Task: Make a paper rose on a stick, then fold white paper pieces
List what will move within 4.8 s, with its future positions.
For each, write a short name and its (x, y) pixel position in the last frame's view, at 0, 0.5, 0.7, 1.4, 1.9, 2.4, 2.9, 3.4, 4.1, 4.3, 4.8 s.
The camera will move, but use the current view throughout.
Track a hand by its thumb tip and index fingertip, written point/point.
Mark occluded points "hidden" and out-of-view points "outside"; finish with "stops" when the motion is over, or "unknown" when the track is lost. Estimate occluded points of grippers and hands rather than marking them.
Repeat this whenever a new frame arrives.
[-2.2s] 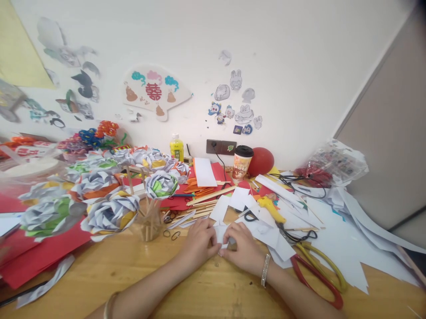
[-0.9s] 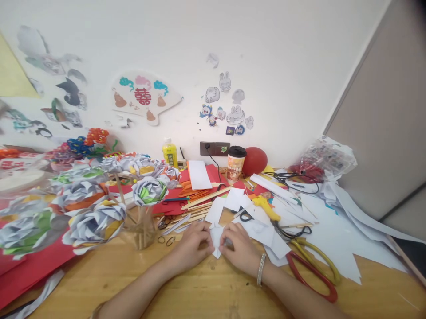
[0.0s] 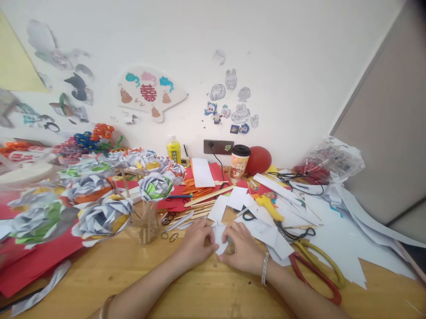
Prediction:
white paper piece: (220, 238) (219, 237) (219, 237) (219, 238) (220, 237) (221, 236) (219, 234) (220, 233) (220, 234) (219, 233) (211, 243)
left hand: (215, 246)/(213, 245) (214, 245)/(213, 245) (214, 245)/(212, 244) (207, 232)/(213, 227) (213, 239)/(208, 245) (211, 237)/(210, 242) (210, 235)/(209, 238) (215, 241)/(220, 239) (204, 240)/(209, 240) (202, 242)/(208, 240) (209, 257)/(212, 226)
right hand: (221, 255)/(225, 244) (221, 253)/(224, 243) (226, 243)/(224, 241) (225, 254)/(224, 238) (230, 247)/(230, 245) (230, 240)/(230, 245) (230, 238)/(230, 242) (229, 237)/(231, 242) (232, 239)/(233, 238) (233, 240)/(230, 238) (229, 242)/(222, 232)

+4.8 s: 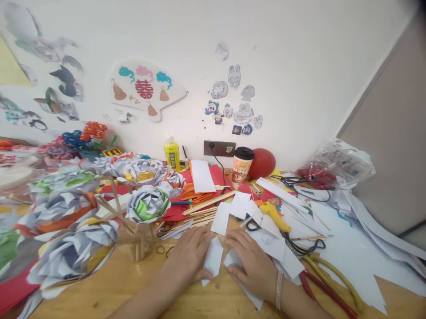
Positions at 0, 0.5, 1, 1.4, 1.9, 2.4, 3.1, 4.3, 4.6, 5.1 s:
white paper piece: (213, 259) (218, 256) (221, 251) (220, 250) (220, 247) (223, 248) (219, 248) (217, 251) (217, 252) (219, 256)
left hand: (210, 275)/(214, 238) (211, 257)/(220, 251) (211, 255)/(210, 262) (208, 253)/(206, 262) (208, 248)/(208, 254) (208, 251)/(210, 252) (206, 254)/(215, 253) (201, 250)/(201, 249) (204, 253)/(207, 255) (210, 256)/(207, 267)
right hand: (233, 259)/(226, 247) (231, 259)/(222, 247) (232, 255)/(232, 252) (231, 251)/(231, 257) (230, 250)/(232, 255) (230, 248)/(235, 249) (228, 248)/(226, 251) (232, 247)/(233, 247) (230, 252)/(228, 253) (227, 250)/(228, 258)

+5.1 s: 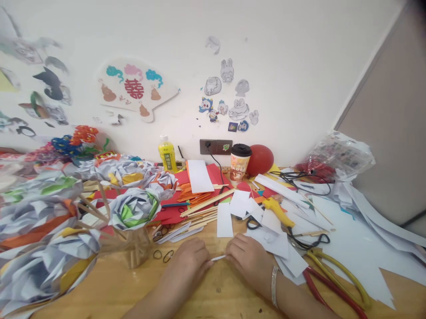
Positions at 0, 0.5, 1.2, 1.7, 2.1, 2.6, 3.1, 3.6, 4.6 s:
white paper piece: (218, 258) (220, 266) (191, 228) hidden hidden hidden hidden hidden hidden
white paper piece: hidden (251, 237) (251, 237) (251, 237) (248, 251) (243, 261) (232, 259) (228, 252) (223, 251)
left hand: (209, 259)/(207, 270) (222, 267)/(211, 277) (181, 229)/(187, 217) (203, 245)/(211, 235) (201, 240)/(200, 243) (209, 249)/(213, 238) (225, 268)/(222, 272) (218, 272)/(219, 273) (221, 291)/(231, 261)
right hand: (227, 251)/(228, 260) (223, 267)/(225, 270) (236, 252)/(234, 256) (235, 255)/(230, 249) (256, 278)/(247, 262) (258, 279)/(245, 267) (247, 283)/(243, 278) (247, 261)/(241, 266) (238, 248)/(231, 248)

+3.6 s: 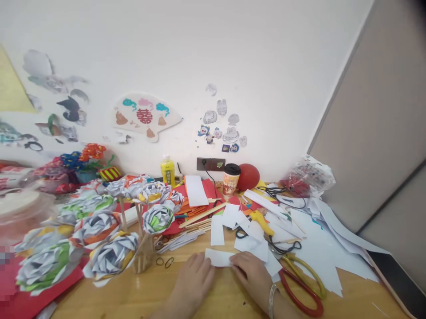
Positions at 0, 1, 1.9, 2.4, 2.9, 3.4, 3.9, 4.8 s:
white paper piece: (220, 258) (217, 258) (219, 257) (216, 259) (214, 257) (219, 266) (214, 262) (215, 267)
left hand: (213, 272)/(213, 275) (214, 292)/(224, 265) (217, 294)/(222, 261) (208, 292)/(206, 260) (194, 261)/(197, 252) (213, 263)/(216, 265) (212, 269)/(218, 270) (215, 288)/(214, 290)
right hand: (236, 265)/(231, 269) (229, 255)/(223, 254) (232, 255)/(224, 254) (232, 257)/(226, 254) (229, 261)/(227, 261) (228, 261)/(220, 265) (229, 269)/(219, 278) (221, 280)/(223, 282)

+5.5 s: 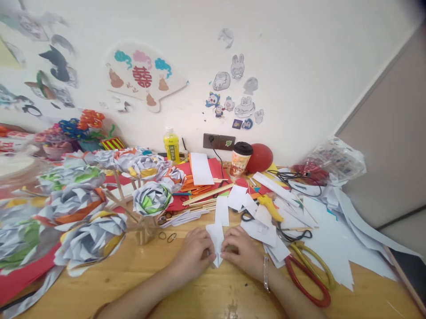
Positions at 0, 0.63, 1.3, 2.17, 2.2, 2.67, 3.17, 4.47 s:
left hand: (213, 254)/(214, 259) (213, 251)/(212, 256) (214, 252)/(209, 254) (206, 240)/(198, 236) (204, 237)/(200, 232) (205, 249)/(212, 256) (202, 236)/(215, 241) (213, 256)/(213, 259)
right hand: (219, 256)/(222, 255) (220, 255)/(223, 253) (218, 261)/(223, 252) (220, 261)/(221, 242) (220, 261)/(220, 242) (239, 237)/(232, 227) (226, 243)/(222, 246) (222, 254)/(222, 259)

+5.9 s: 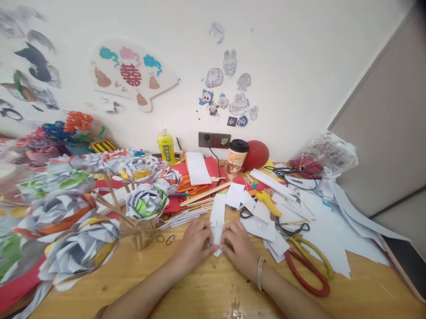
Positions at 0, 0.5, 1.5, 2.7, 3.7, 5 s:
left hand: (216, 245)/(212, 245) (214, 246)/(212, 245) (204, 229)/(206, 231) (211, 238)/(209, 243) (205, 237)/(213, 236) (204, 235)/(208, 241)
right hand: (223, 243)/(223, 246) (218, 258)/(221, 247) (225, 251)/(220, 239) (228, 235)/(228, 241) (230, 232)/(230, 233) (224, 237)/(226, 243)

